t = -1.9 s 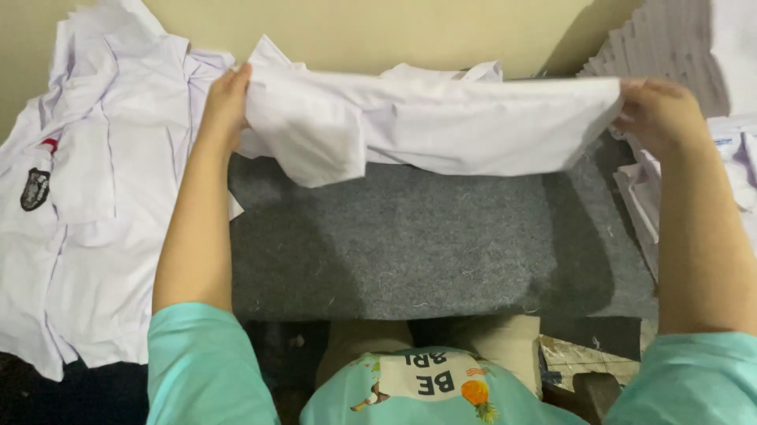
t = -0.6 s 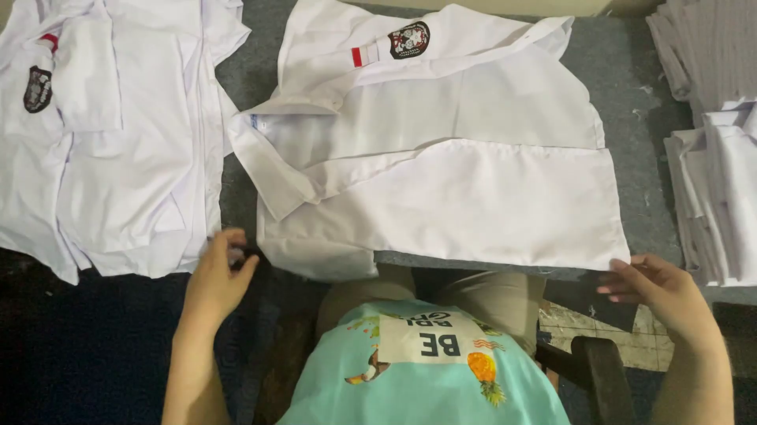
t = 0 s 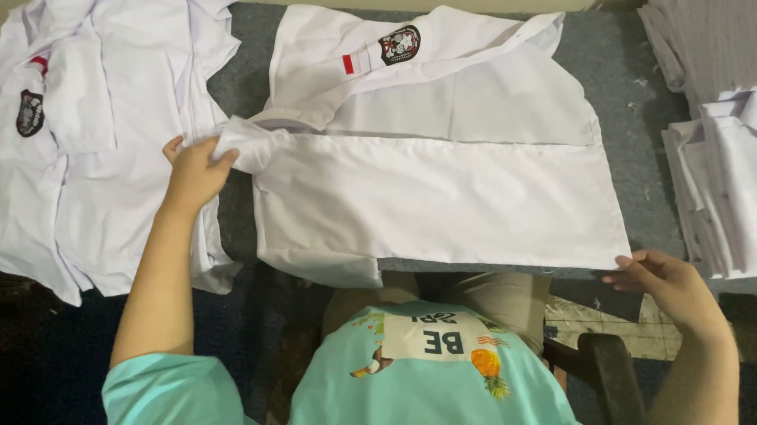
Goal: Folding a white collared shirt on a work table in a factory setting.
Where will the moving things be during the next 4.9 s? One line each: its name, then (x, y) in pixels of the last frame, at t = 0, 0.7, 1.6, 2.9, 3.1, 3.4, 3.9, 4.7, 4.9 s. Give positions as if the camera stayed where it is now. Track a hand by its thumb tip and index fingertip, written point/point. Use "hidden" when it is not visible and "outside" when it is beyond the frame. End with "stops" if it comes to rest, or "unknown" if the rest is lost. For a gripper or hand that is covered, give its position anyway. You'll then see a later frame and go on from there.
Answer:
left hand: (237, 151)/(232, 146) (225, 142)/(223, 150) (240, 122)/(229, 127) (245, 197)/(253, 175) (252, 190)/(253, 170) (310, 173)/(310, 156) (303, 160)/(278, 136) (379, 218)/(347, 173) (339, 173)/(328, 150)
right hand: (620, 257)/(613, 269) (595, 159)/(602, 169) (611, 139)/(617, 144) (612, 257)/(626, 250) (638, 239)/(646, 240) (557, 185)/(571, 165) (547, 166)/(573, 147) (388, 186)/(390, 184) (449, 179)/(451, 173)

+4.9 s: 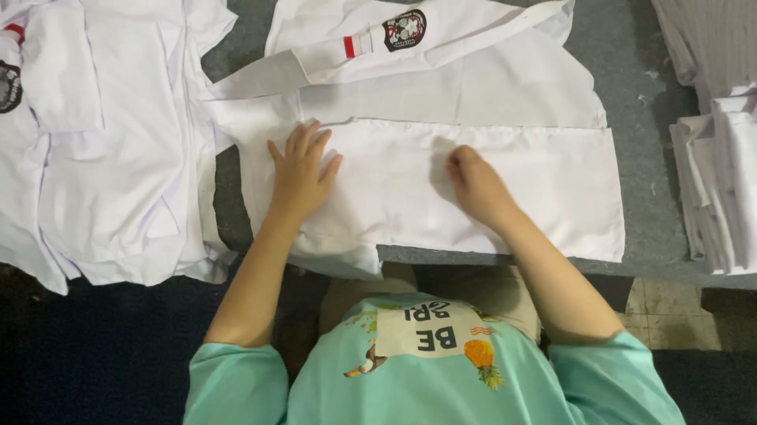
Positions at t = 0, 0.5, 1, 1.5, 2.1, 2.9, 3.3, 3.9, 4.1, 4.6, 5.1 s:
white collared shirt with badge: (423, 126) (421, 128) (424, 126) (428, 123) (428, 128) (417, 131) (420, 128) (404, 126) (407, 129) (409, 124) (422, 142)
left hand: (341, 159)/(330, 135) (300, 116)/(292, 99) (284, 88)/(259, 96) (276, 86)/(252, 89) (282, 130)/(259, 110) (265, 216)/(253, 242) (255, 124)/(219, 88) (248, 66)/(224, 57) (229, 64)/(212, 64) (231, 75)/(212, 79) (210, 143)/(251, 134)
right hand: (455, 168)/(457, 162) (668, 175)/(670, 177) (592, 133)/(604, 126) (597, 130)/(611, 126) (544, 152)/(571, 135) (552, 208)/(581, 182) (612, 133)/(634, 115) (563, 15)/outside (585, 2)/outside outside (619, 136)/(603, 127)

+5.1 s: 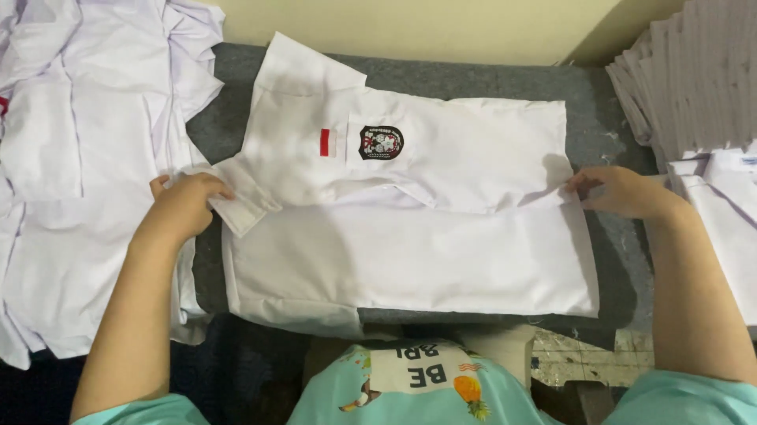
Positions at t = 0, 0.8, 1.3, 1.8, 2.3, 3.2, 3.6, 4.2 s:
white collared shirt with badge: (402, 203) (413, 201) (413, 191) (409, 196) (410, 195) (405, 188) (398, 193) (396, 187)
left hand: (191, 208)/(234, 196) (277, 51)/(273, 59) (272, 53)/(274, 58) (283, 0)/(283, 28) (298, 38)/(297, 20) (332, 18)/(332, 21) (253, 79)/(241, 94) (259, 110)/(228, 116)
right hand: (587, 198)/(571, 189) (554, 97)/(563, 98) (551, 82)/(559, 90) (558, 79)/(558, 101) (559, 84)/(556, 104) (540, 78)/(556, 96) (538, 80)/(545, 93) (548, 92)/(554, 104)

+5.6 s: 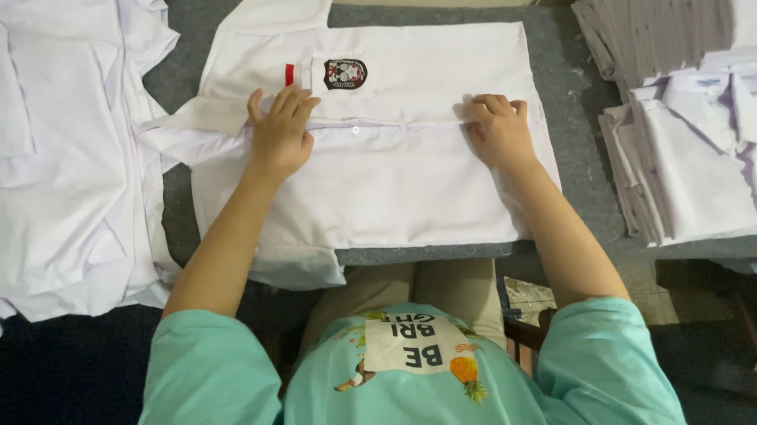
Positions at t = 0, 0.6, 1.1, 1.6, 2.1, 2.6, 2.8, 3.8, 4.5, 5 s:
left hand: (301, 132)/(317, 102) (258, 128)/(273, 114) (259, 133)/(259, 116) (263, 160)/(245, 176) (239, 136)/(221, 114) (225, 127)/(210, 123) (216, 123)/(202, 120) (185, 103)/(171, 103) (184, 116)/(169, 103) (171, 119)/(148, 99)
right hand: (473, 127)/(467, 116) (557, 115)/(541, 109) (550, 118)/(534, 119) (551, 105)/(546, 107) (514, 116)/(521, 114) (518, 117)/(524, 115) (519, 113)/(545, 120) (531, 107)/(539, 116) stops

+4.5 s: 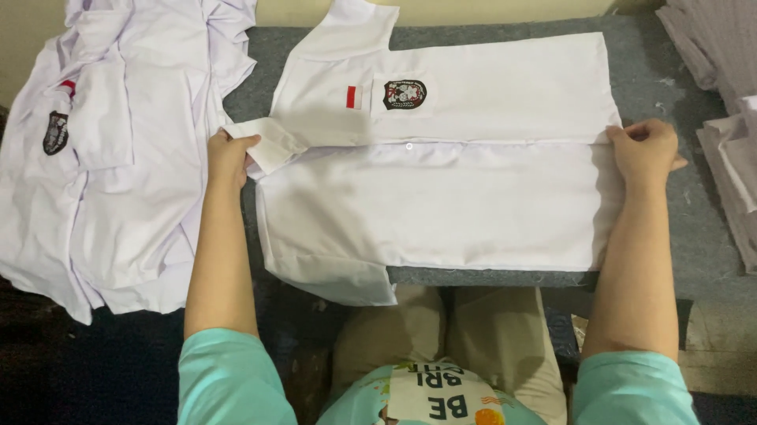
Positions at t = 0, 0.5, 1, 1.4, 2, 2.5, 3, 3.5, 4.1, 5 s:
white collared shirt with badge: (428, 148) (431, 149) (430, 151) (431, 157) (432, 169) (431, 156) (431, 156) (431, 156) (440, 156) (443, 147)
left hand: (259, 137)/(248, 125) (248, 140)/(231, 122) (252, 114)/(194, 91) (332, 59)/(302, 55) (290, 49)/(287, 62) (390, 107)/(384, 85) (387, 160)/(386, 129) (319, 156)/(302, 127) (303, 157)/(315, 143) (295, 154)/(302, 143)
right hand: (611, 128)/(622, 140) (617, 129)/(629, 137) (623, 105)/(652, 97) (585, 48)/(610, 43) (597, 47)/(605, 54) (491, 82)/(508, 55) (429, 158)/(424, 133) (555, 133)/(575, 116) (546, 132)/(581, 103) (318, 160)/(318, 152)

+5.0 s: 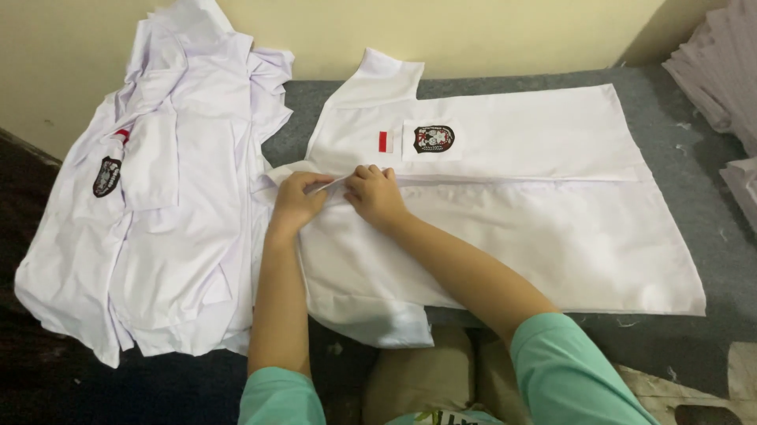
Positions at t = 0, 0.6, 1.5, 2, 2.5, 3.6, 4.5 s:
left hand: (327, 191)/(333, 182) (332, 176)/(338, 174) (334, 178)/(337, 177) (333, 181)/(336, 181) (336, 183)/(337, 181) (336, 186)/(340, 182) (344, 189)/(342, 183)

